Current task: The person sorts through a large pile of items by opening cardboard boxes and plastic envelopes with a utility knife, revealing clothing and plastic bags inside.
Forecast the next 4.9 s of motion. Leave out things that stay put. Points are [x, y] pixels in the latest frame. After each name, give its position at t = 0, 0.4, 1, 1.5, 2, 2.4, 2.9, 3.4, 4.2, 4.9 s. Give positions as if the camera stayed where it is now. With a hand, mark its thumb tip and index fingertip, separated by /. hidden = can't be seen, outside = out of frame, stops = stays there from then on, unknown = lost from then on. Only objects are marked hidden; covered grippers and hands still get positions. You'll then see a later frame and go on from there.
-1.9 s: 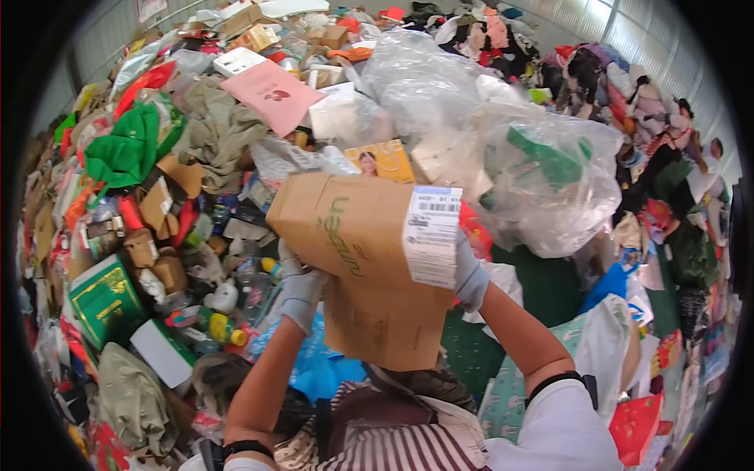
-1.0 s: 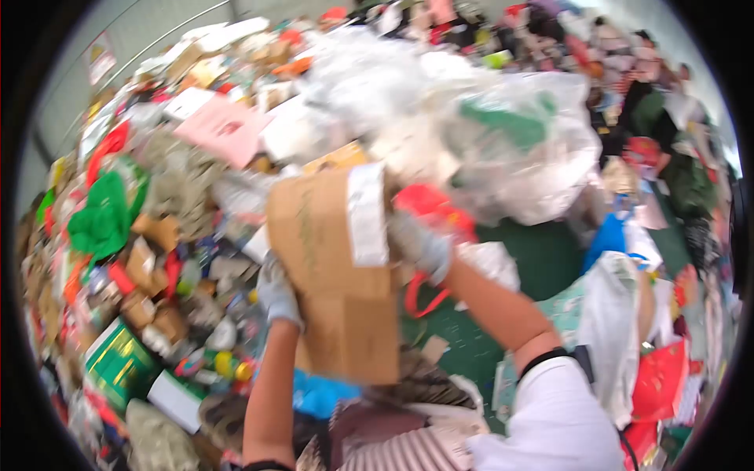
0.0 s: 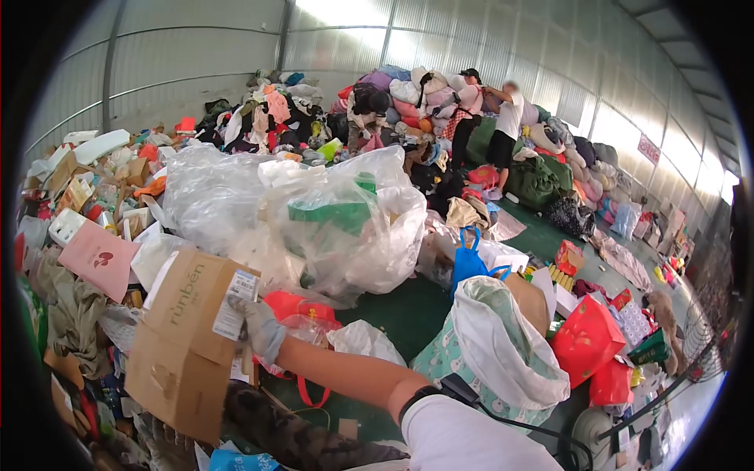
brown runben cardboard box: [188, 339] [136, 375] [144, 381] [144, 386] [143, 386] [143, 388] [135, 383] [136, 383] [116, 395] hidden
utility knife: [246, 357] [193, 377] [204, 391] [201, 394] [202, 395] [202, 397] [200, 398] [199, 404] [199, 405] [184, 422]
left hand: [142, 429]/[159, 416] [133, 444]/[142, 427] [146, 441]/[154, 431] [147, 443]/[153, 433] [147, 445]/[153, 437] [146, 443]/[152, 436] [142, 443]/[148, 432] [156, 455]/[149, 437] [138, 441]/[129, 431] unknown
right hand: [231, 297]/[227, 305] [160, 333]/[163, 339] [169, 343]/[169, 352] [166, 352]/[166, 357] [166, 348]/[166, 356] [166, 351]/[165, 354] [158, 361]/[161, 369] [160, 372]/[157, 372] [155, 374]/[158, 382] [163, 460]/[171, 462]

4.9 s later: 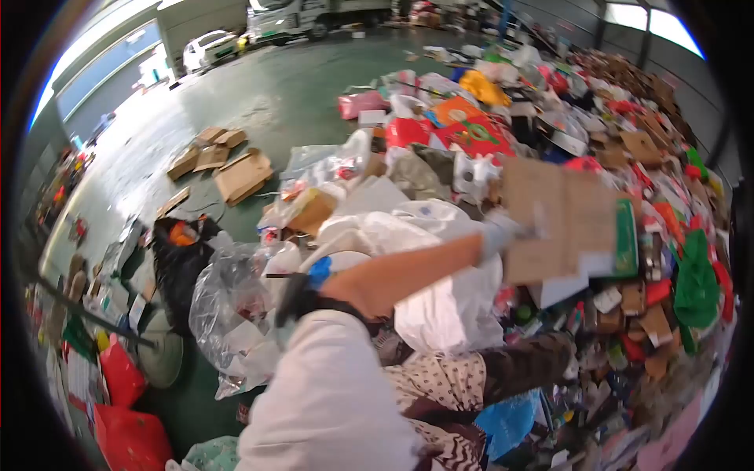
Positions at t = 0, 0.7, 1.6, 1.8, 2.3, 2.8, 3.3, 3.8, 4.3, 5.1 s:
taped brown cardboard box: [616, 322] [616, 322] [618, 310] [631, 341] [631, 425] [587, 431] [588, 443] [583, 446] [575, 455] [590, 466]
utility knife: outside [589, 456] [627, 433] [612, 451] outside outside [607, 469] [596, 462] outside outside
left hand: [527, 224]/[530, 226] [599, 332]/[609, 320] [596, 315]/[602, 313] [609, 346]/[619, 334] [651, 363]/[645, 374] [619, 399]/[608, 404] [622, 425]/[608, 429] [618, 433]/[607, 433] [607, 440]/[597, 436] outside/[588, 465]
right hand: [593, 431]/[584, 430] [617, 442]/[610, 435] [632, 422]/[616, 421] [625, 432]/[612, 429] outside outside outside outside/[601, 470] outside outside

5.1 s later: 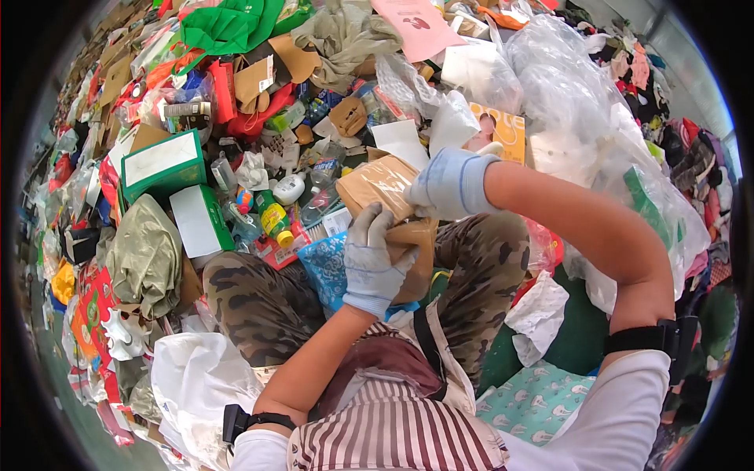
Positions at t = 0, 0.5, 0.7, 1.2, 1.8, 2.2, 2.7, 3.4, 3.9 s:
taped brown cardboard box: [389, 218] [391, 215] [382, 213] [375, 212] [376, 214] [380, 214] [411, 231] [404, 225] [381, 206]
utility knife: [485, 153] [421, 206] [403, 202] [413, 217] [413, 208] [408, 209] hidden hidden hidden
left hand: [411, 250]/[388, 214] [403, 246]/[395, 217] [400, 235]/[384, 210] [390, 224]/[369, 211] [395, 224]/[373, 208] [405, 231]/[386, 215] [404, 224]/[387, 208] [388, 204]/[372, 191] [361, 186]/[348, 178]
right hand: [427, 213]/[426, 202] [433, 204]/[437, 193] [409, 204]/[412, 204] [421, 220]/[425, 217] [423, 211]/[427, 205] [417, 212]/[423, 207] [421, 226]/[423, 215] [422, 215]/[421, 207] [396, 213]/[395, 200]

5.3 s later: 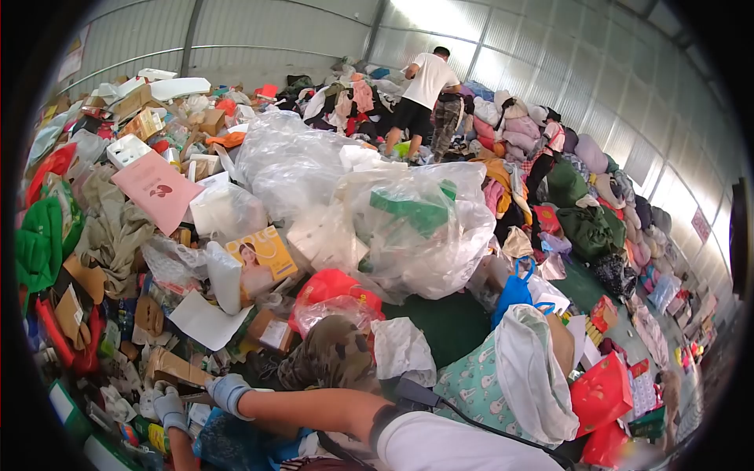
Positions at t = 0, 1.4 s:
taped brown cardboard box: [183, 374] [201, 397]
left hand: [166, 388]/[169, 387] [233, 438]/[206, 421]
right hand: [216, 393]/[213, 385] [219, 369]/[221, 366]

